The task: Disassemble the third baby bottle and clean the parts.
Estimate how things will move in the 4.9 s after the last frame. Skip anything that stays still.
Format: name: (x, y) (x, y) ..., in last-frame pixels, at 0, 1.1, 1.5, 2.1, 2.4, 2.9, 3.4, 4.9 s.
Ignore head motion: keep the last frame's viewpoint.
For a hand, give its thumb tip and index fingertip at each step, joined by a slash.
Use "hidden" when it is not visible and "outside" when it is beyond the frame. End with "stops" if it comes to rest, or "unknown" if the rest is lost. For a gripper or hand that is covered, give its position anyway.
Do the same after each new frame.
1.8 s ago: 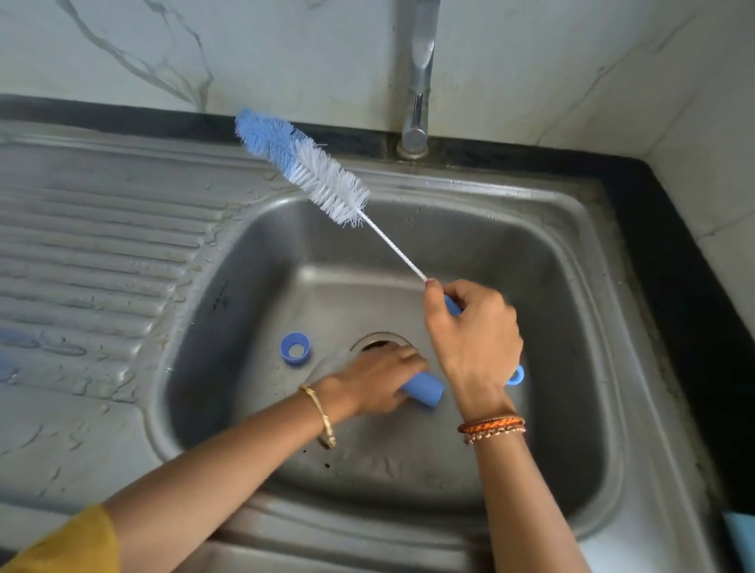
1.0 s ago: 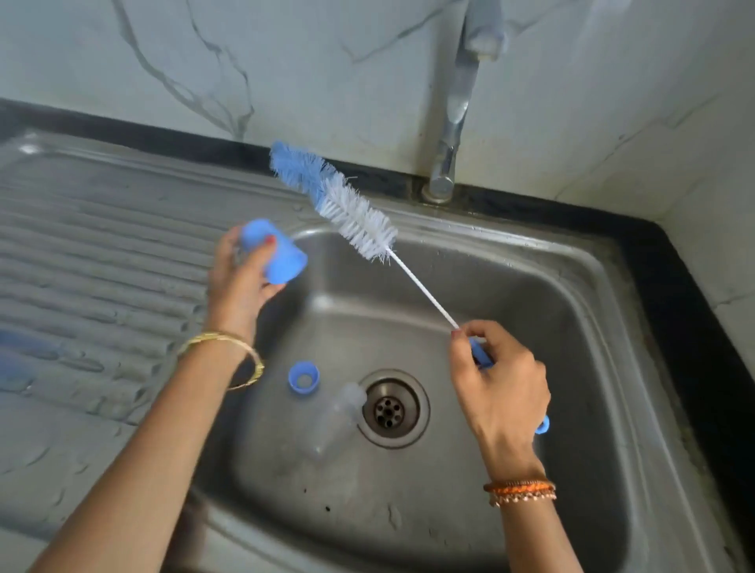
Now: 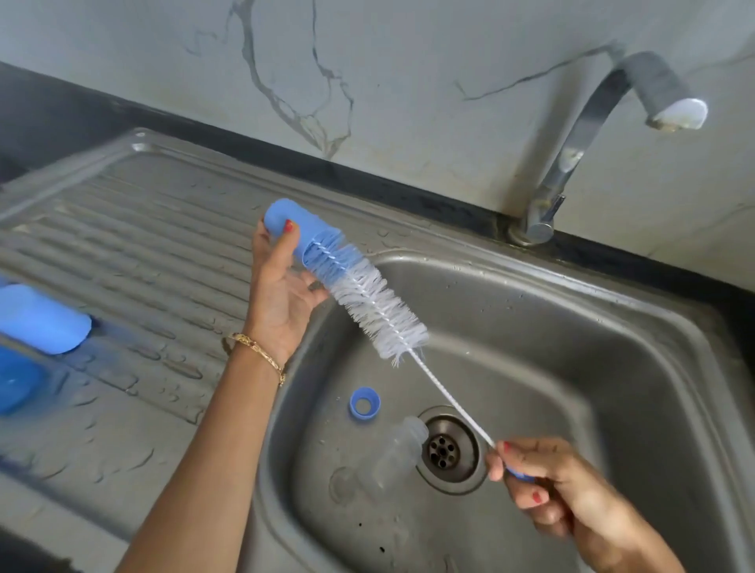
blue and white bottle brush: (422, 366) (436, 333) (411, 347) (409, 350) (417, 336) (403, 346) (425, 330) (498, 332)
light blue bottle cap: (295, 228) (275, 244) (263, 242) (262, 240) (266, 237) (260, 236) (273, 235) (451, 508)
left hand: (298, 224)/(296, 217) (275, 228)/(276, 230) (263, 227)/(264, 227) (264, 221)/(265, 227) (271, 225)/(272, 225) (263, 226)/(256, 221) (276, 224)/(277, 219) (455, 530)/(442, 474)
right hand: (480, 450)/(489, 484) (547, 401)/(555, 406) (494, 432)/(511, 438) (496, 442)/(520, 432) (499, 427)/(523, 455) (490, 422)/(486, 435) (525, 393)/(514, 442) (558, 400)/(559, 438)

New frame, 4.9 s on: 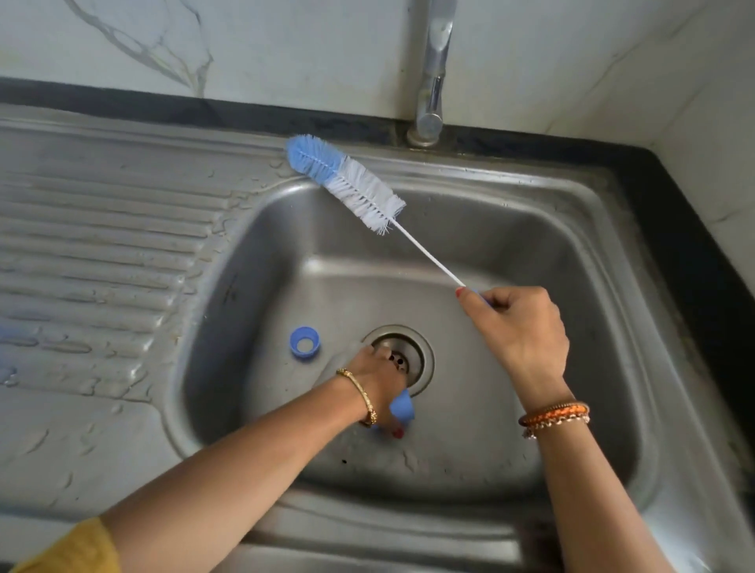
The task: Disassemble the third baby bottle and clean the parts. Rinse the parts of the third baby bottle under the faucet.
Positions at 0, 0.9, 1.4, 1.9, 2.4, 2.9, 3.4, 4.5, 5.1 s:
blue and white bottle brush: (410, 237) (457, 226) (681, 254) (696, 264) (704, 273) stops
light blue bottle cap: (400, 409) (377, 402) stops
clear baby bottle: (336, 367) (335, 386) (334, 397) (339, 383) (355, 333) (405, 186) (412, 182) (422, 190) (431, 188)
left hand: (407, 426)/(391, 384) (394, 366)/(375, 334) (369, 356)/(353, 330) (363, 374)/(343, 352) (372, 353)/(347, 313) (425, 217)/(396, 176) (431, 217)/(399, 176) (410, 193)/(419, 201) (410, 194)/(412, 193)
right hand: (464, 282)/(472, 317) (513, 283)/(521, 301) (720, 326)/(706, 362) (693, 348)/(730, 319) (604, 274)/(622, 244) (440, 108)/(423, 148) (423, 103)/(425, 105) (425, 117)/(416, 139) (419, 143)/(425, 139)

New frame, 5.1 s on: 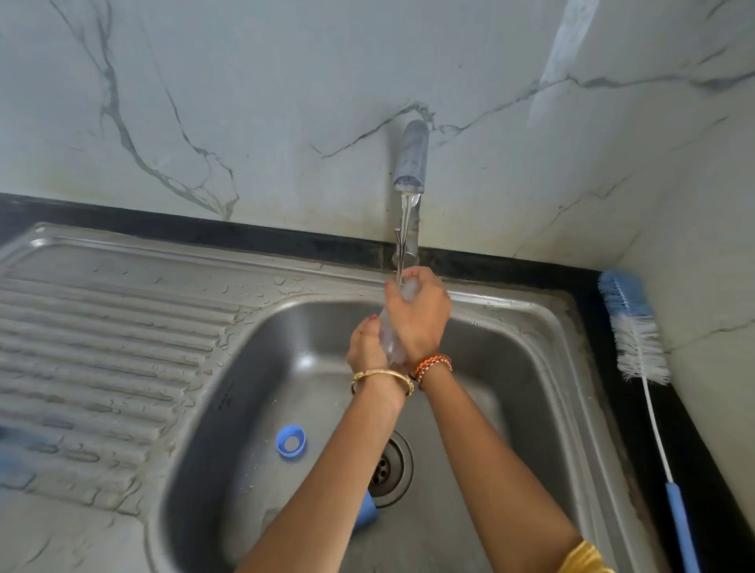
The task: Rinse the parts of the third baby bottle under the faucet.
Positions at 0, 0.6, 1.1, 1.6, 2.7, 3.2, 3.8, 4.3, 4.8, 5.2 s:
clear baby bottle: (396, 325) (411, 313) (387, 326) (393, 318) (396, 316) (390, 323) (378, 358) (411, 310) (381, 332) (389, 341)
left hand: (385, 319)/(389, 315) (408, 300)/(407, 301) (392, 333)/(409, 348) (360, 301)/(375, 314) (321, 346)/(324, 339) (341, 366)/(346, 348) (334, 381)/(353, 338) (344, 365)/(358, 326) (352, 372)/(359, 340) (348, 349)/(350, 350)
right hand: (392, 280)/(398, 275) (421, 289)/(395, 298) (364, 316)/(365, 306) (394, 286)/(401, 292) (366, 323)/(404, 293) (361, 331)/(394, 306) (353, 356)/(382, 339) (422, 296)/(383, 302) (359, 342)/(381, 297) (363, 341)/(392, 309)

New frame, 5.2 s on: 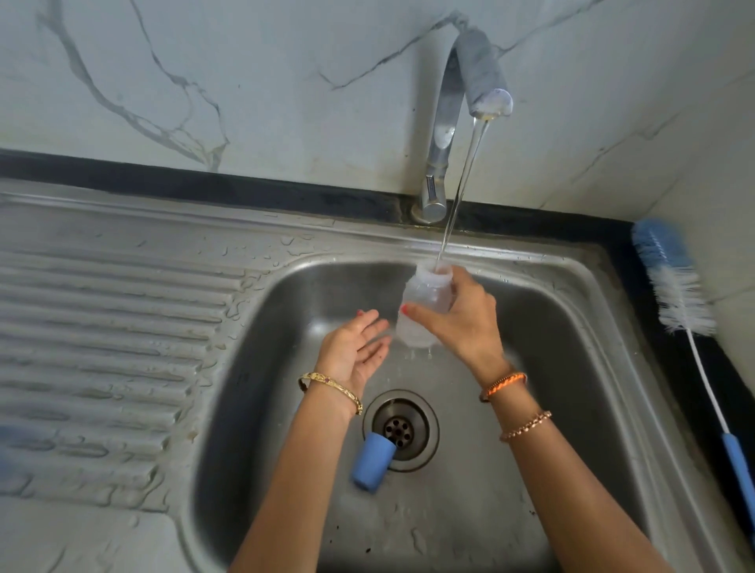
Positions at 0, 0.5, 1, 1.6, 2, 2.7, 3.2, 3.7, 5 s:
clear baby bottle: (425, 304) (420, 293) (411, 305) (415, 284) (421, 285) (429, 292) (415, 314) (429, 320) outside
left hand: (379, 314)/(376, 315) (364, 312)/(382, 319) (377, 311)/(385, 313) (379, 311)/(386, 305) (383, 316)/(400, 308) (380, 314)/(389, 313) (426, 315)/(409, 278) (443, 328)/(421, 276) outside
right hand: (397, 305)/(425, 268) (399, 296)/(435, 257) (430, 280)/(417, 292) (426, 260)/(422, 252) (403, 293)/(414, 237) (413, 290)/(442, 249) (433, 303)/(416, 308) (453, 310)/(426, 326) outside

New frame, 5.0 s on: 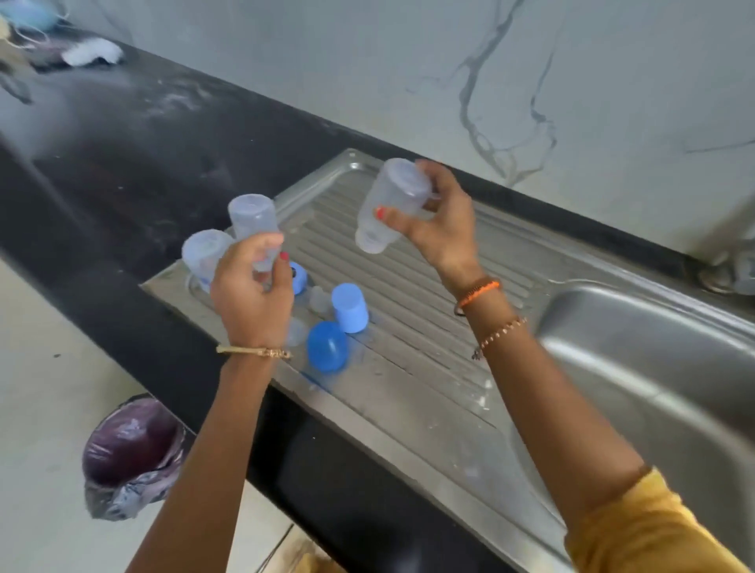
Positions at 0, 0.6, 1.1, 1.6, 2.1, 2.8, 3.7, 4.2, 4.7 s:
clear baby bottle: (392, 206) (309, 210) (294, 211) (293, 210) (302, 208) (298, 217) (298, 217) (298, 217) hidden
blue screw ring: (551, 406) (551, 406) (551, 406) (551, 406) (551, 406) (551, 406) (551, 406) (562, 400) (734, 359)
left hand: (280, 254)/(280, 236) (286, 271)/(294, 260) (296, 271)/(298, 258) (294, 271)/(293, 257) (300, 270)/(298, 255) (340, 244)/(348, 232) (548, 408)/(545, 386) (546, 395)/(542, 375) (678, 341)/(674, 335)
right hand: (377, 211)/(408, 172) (299, 221)/(314, 180) (291, 234)/(305, 184) (289, 236)/(294, 177) (294, 229)/(305, 180) (358, 206)/(368, 168) (590, 447)/(579, 411) (551, 402)/(543, 396) (722, 363)/(713, 353)

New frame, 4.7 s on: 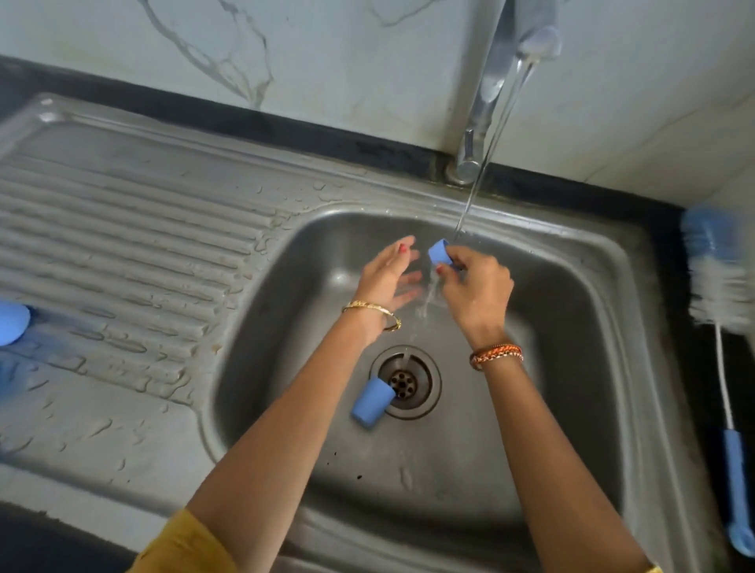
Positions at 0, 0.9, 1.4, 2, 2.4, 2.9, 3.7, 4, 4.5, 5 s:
blue screw ring: (441, 254) (451, 227) (454, 236) (449, 244) (460, 228) (461, 236) (447, 220) (460, 222) (453, 215) (456, 212)
left hand: (407, 248)/(414, 241) (455, 206)/(454, 207) (435, 209)/(470, 229) (441, 213)/(445, 240) (440, 188)/(456, 222) (456, 208)/(468, 213) (438, 215)/(448, 210) (452, 228)/(450, 201) (443, 235)/(439, 198) (445, 223)/(439, 215)
right hand: (446, 259)/(444, 250) (468, 212)/(454, 216) (457, 256)/(450, 264) (462, 243)/(452, 234) (473, 234)/(447, 245) (469, 225)/(451, 233) (445, 204)/(438, 190) (461, 215)/(451, 206) (452, 209)/(443, 190) (453, 202)/(439, 197)

